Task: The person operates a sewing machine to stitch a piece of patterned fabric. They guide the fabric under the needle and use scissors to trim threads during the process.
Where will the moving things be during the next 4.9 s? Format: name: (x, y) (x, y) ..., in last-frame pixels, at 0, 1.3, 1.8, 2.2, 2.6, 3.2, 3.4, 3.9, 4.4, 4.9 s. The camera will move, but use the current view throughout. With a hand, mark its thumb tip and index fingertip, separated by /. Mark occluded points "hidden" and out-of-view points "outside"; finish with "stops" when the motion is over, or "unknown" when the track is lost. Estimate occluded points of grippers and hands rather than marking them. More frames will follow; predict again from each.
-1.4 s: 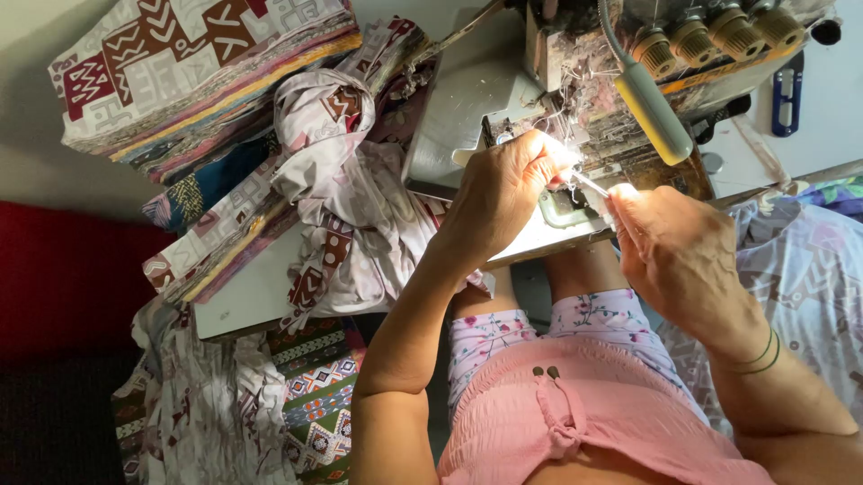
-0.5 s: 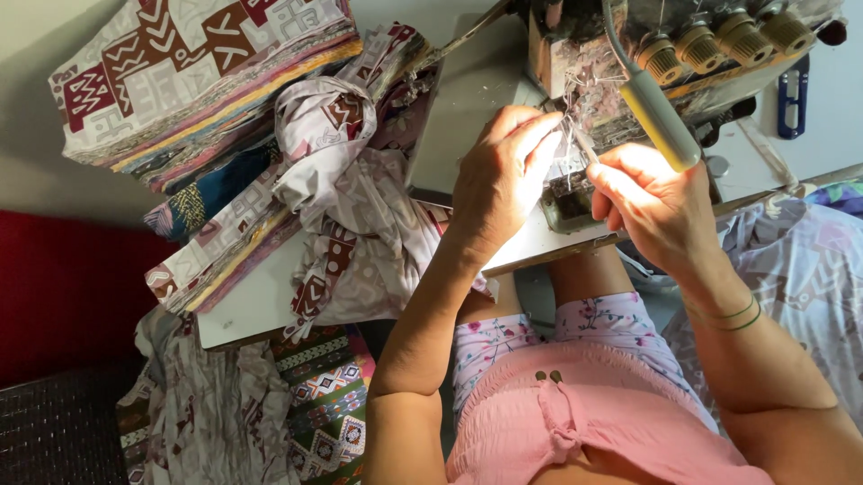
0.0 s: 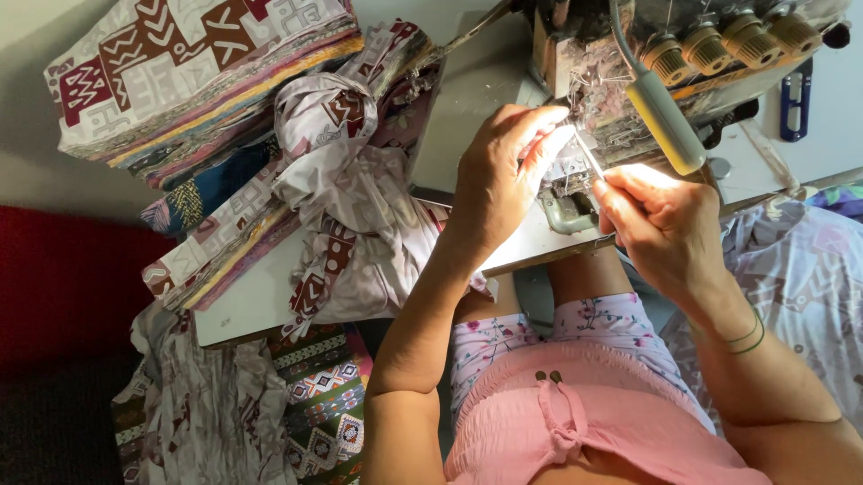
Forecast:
metal tweezers: (592, 160) (597, 161) (587, 158) (592, 171) (595, 165) (588, 148) (589, 164) (644, 241) (644, 248) (684, 254)
white sewing thread: (572, 124) (575, 126) (570, 129) (575, 140) (578, 139) (572, 118) (574, 126) (615, 219) (601, 209) (612, 230)
left hand: (558, 136)/(561, 113) (548, 118)/(554, 111) (550, 133)/(563, 120) (549, 133)/(542, 153) (563, 130)/(561, 155) (554, 129)/(564, 110) (549, 131)/(566, 112) (582, 218)/(596, 215) (581, 238)/(604, 220) (572, 225)/(590, 219)
right hand: (601, 188)/(609, 233) (612, 186)/(637, 220) (606, 179)/(627, 220) (606, 186)/(642, 227) (615, 180)/(645, 222) (599, 168)/(618, 206) (601, 188)/(622, 227) (637, 235)/(637, 225) (590, 241)/(596, 239) (651, 228)/(654, 220)

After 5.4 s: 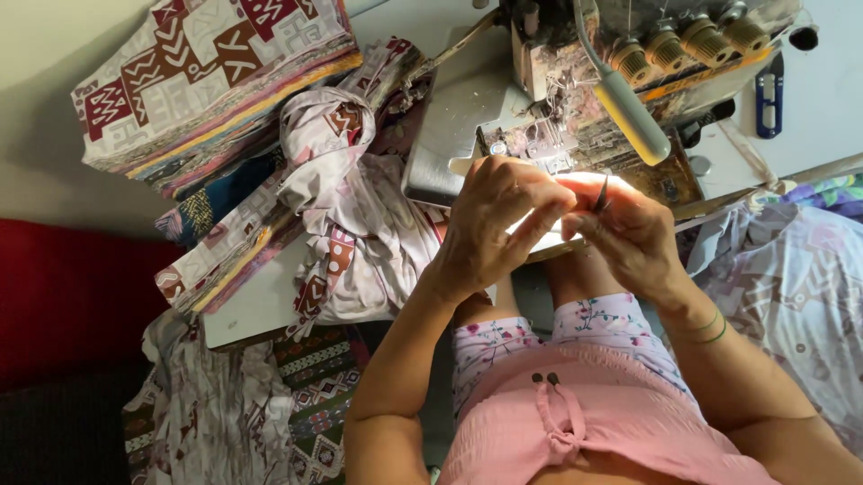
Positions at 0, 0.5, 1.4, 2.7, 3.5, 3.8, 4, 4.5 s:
metal tweezers: (601, 199) (619, 190) (624, 182) (587, 193) (579, 171) (572, 154) (570, 150) (566, 145)
white sewing thread: (572, 195) (566, 181) (565, 181) (562, 168) (551, 139) (551, 124) (552, 118) (550, 115)
left hand: (562, 207)/(569, 197) (558, 173)/(550, 176) (545, 186)/(544, 151) (560, 154)/(537, 169) (517, 122)/(524, 111) (525, 133)/(538, 118) (536, 129)/(541, 109) (538, 132)/(543, 110)
right hand: (563, 218)/(561, 180) (569, 197)/(576, 188) (574, 186)/(572, 195) (602, 213)/(604, 214) (592, 192)/(608, 229) (581, 181)/(595, 224) (583, 173)/(585, 204) (572, 164)/(576, 207)

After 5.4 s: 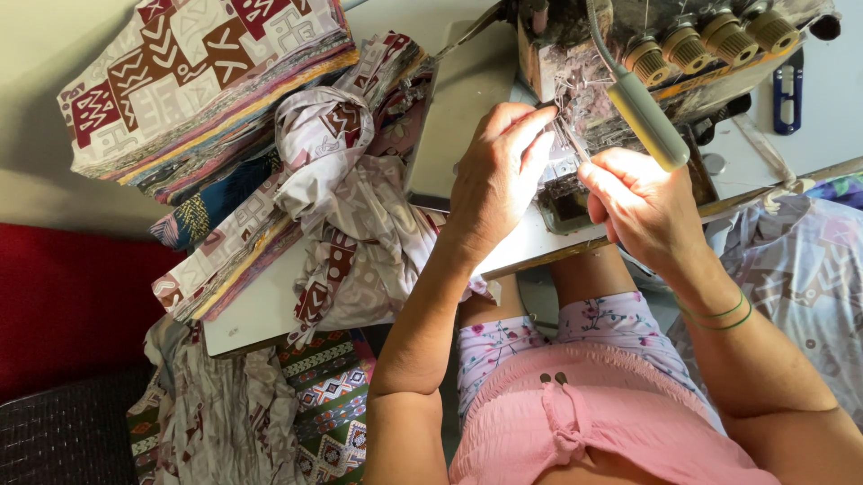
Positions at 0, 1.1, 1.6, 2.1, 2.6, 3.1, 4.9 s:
metal tweezers: (576, 147) (574, 147) (572, 147) (572, 147) (572, 147) (571, 147) (835, 49)
white sewing thread: (560, 116) (557, 116) (556, 116) (555, 116) (555, 116) (554, 116) (590, 143)
left hand: (549, 139)/(552, 111) (550, 140)/(550, 113) (549, 139)/(550, 113) (542, 138)/(547, 111) (542, 137)/(547, 111) (541, 138)/(545, 112) (567, 152)/(547, 170)
right hand: (583, 165)/(586, 207) (585, 165)/(588, 214) (583, 165)/(585, 211) (581, 170)/(596, 219) (582, 170)/(594, 220) (582, 168)/(592, 216) outside/(807, 3)

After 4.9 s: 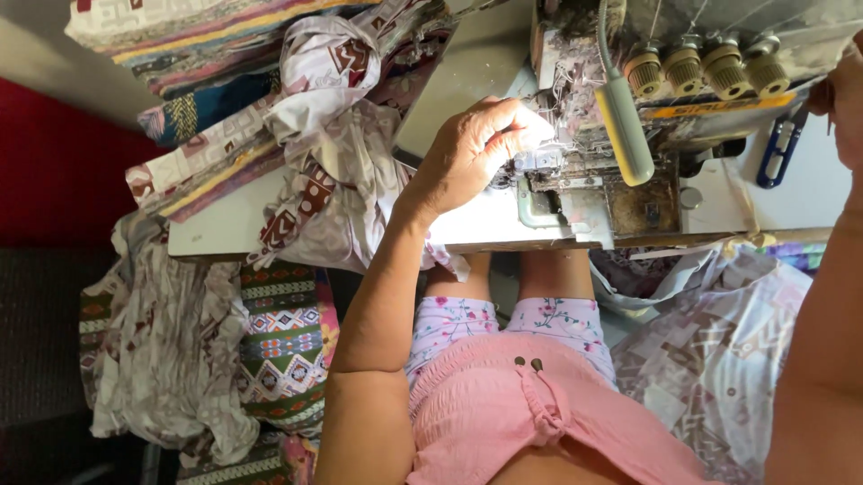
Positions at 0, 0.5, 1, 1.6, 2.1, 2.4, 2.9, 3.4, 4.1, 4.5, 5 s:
metal tweezers: (829, 115) hidden hidden (578, 159) (576, 154) (563, 150) (573, 133) (571, 130) (569, 131) (570, 136) (573, 140)
white sewing thread: (554, 132) (546, 121) (551, 113) (558, 137) (561, 131) (548, 115) (555, 107) stops
left hand: (530, 135)/(509, 149) (519, 131)/(517, 137) (534, 118)/(533, 124) (548, 123)/(556, 142) (549, 106)/(557, 130) (539, 89)/(544, 89) (539, 102)/(549, 85) (538, 114)/(554, 91) (537, 103)/(550, 92) (559, 97)/(544, 104) (552, 99)/(544, 111)

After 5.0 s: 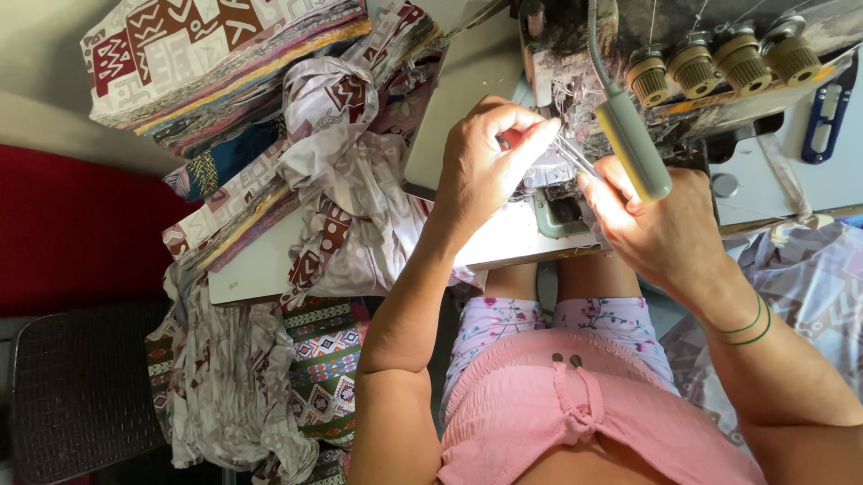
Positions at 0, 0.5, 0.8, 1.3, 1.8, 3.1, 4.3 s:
metal tweezers: (580, 162) (576, 157) (578, 150) (578, 151) (577, 148) (570, 147) (598, 265)
white sewing thread: (560, 133) (558, 132) (559, 126) (559, 124) (558, 124) (549, 130) (515, 135)
left hand: (550, 128)/(544, 140) (553, 128)/(544, 139) (537, 137)/(550, 119) (540, 137)/(550, 119) (540, 137)/(550, 120) (540, 123)/(530, 136) (509, 127)/(501, 123)
right hand: (591, 175)/(616, 205) (590, 175)/(598, 187) (586, 169)/(599, 220) (587, 172)/(602, 211) (584, 168)/(606, 218) (576, 167)/(600, 213) (606, 293)/(592, 271)

